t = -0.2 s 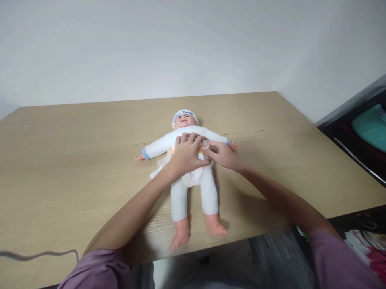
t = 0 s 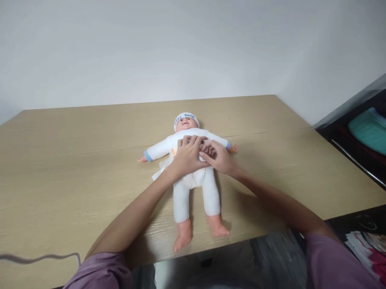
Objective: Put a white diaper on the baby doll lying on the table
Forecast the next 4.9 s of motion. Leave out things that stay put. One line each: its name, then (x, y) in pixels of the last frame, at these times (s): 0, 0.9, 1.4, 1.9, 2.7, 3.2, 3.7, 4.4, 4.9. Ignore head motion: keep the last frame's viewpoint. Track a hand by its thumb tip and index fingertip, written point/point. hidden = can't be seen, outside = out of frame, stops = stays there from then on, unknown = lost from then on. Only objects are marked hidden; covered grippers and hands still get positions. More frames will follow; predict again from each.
left hand: (209, 161)/(206, 142) (162, 172)/(154, 173) (173, 154)/(168, 164) (174, 153)/(172, 149) (191, 191)/(184, 193) (192, 183)/(185, 186) (192, 183)/(185, 185) (190, 181)/(186, 180) (186, 175)/(184, 180)
right hand: (201, 153)/(203, 153) (179, 162)/(179, 160) (173, 161)/(171, 149) (182, 152)/(173, 146) (208, 192)/(207, 191) (204, 186)/(200, 183) (203, 187)/(202, 182) (202, 184)/(205, 182) (205, 177)/(207, 176)

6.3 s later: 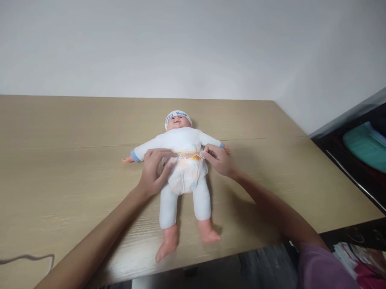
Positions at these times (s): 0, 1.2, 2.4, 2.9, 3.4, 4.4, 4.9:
baby doll in white outfit: (182, 159) (182, 159) (231, 287) outside outside outside outside
white diaper with orange print: (185, 171) (186, 175) outside outside outside outside outside
left hand: (173, 162)/(177, 158) (201, 166)/(200, 147) outside/(156, 278) outside outside outside outside
right hand: (202, 152)/(209, 158) (202, 175)/(193, 161) (233, 224)/(222, 208) outside/(220, 288) outside outside unknown

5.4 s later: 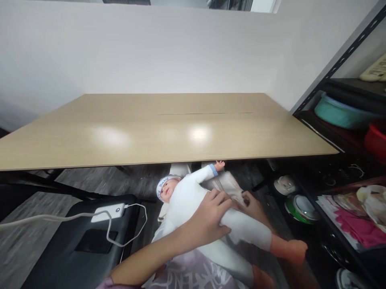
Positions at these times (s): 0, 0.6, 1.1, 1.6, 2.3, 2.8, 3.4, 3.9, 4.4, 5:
baby doll in white outfit: (202, 218) (203, 218) (205, 218) (204, 217) (204, 217) (203, 226) (215, 179) (207, 161) (200, 135) (197, 112)
white diaper with orange print: (230, 191) (221, 183) (215, 180) (215, 178) (215, 175) stops
left hand: (228, 226)/(236, 211) (229, 234)/(234, 218) (229, 235)/(237, 218) (228, 233)/(235, 218) (226, 234)/(238, 220) (176, 233)/(164, 222) (188, 175)/(183, 163) (180, 148)/(175, 143) (174, 131)/(171, 128) (175, 112)/(171, 105)
right hand: (233, 201)/(235, 203) (223, 192)/(233, 181) (213, 178)/(212, 165) unknown

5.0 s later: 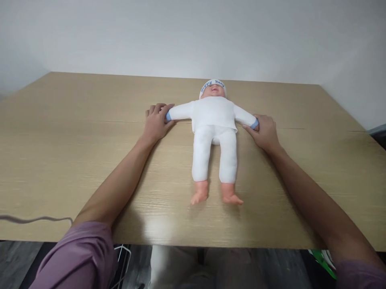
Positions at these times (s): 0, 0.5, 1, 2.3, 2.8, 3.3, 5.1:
baby doll in white outfit: (214, 123) (214, 120) (214, 119) (214, 118) (215, 117) (215, 119) (214, 115)
right hand: (245, 126)/(250, 118) (249, 125)/(254, 113) (248, 125)/(252, 116) (262, 120)/(261, 117) unknown

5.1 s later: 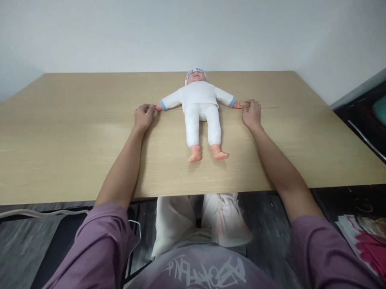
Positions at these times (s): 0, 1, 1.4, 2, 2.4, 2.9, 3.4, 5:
baby doll in white outfit: (200, 102) (201, 103) (201, 103) (201, 103) (201, 103) (201, 103) (201, 103) (195, 94)
white diaper with orange print: (228, 219) (224, 216) outside (213, 224) (214, 232) (210, 208) (204, 186) (204, 137)
right hand: (245, 105)/(244, 105) (230, 211)/(233, 208) (245, 272)/(240, 249) (217, 233)/(217, 218) (233, 232)/(243, 207) (195, 194)/(191, 174) (195, 194)/(191, 173) (189, 114)/(193, 110)

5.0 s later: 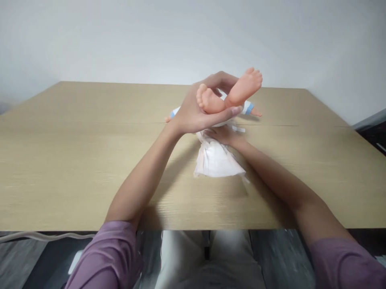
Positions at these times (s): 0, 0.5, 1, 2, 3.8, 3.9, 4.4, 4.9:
baby doll in white outfit: (217, 111) (218, 112) (218, 120) (220, 125) stops
white diaper with orange print: (217, 153) (216, 146) (217, 150) (217, 150) (214, 138) (216, 138) (218, 137) (215, 140)
left hand: (244, 110)/(239, 91) (243, 115)/(240, 97) (223, 163)/(229, 138) (201, 172)/(203, 159) (205, 118)/(202, 125) (206, 118)/(202, 127) (229, 119)/(228, 118) (238, 136)/(232, 126)
right hand: (204, 129)/(208, 124) (218, 131)/(215, 129) (237, 156)/(225, 150) (245, 154)/(231, 157) (226, 119)/(225, 125) (228, 121)/(228, 122) (242, 138)/(247, 138) (241, 139)/(249, 139)

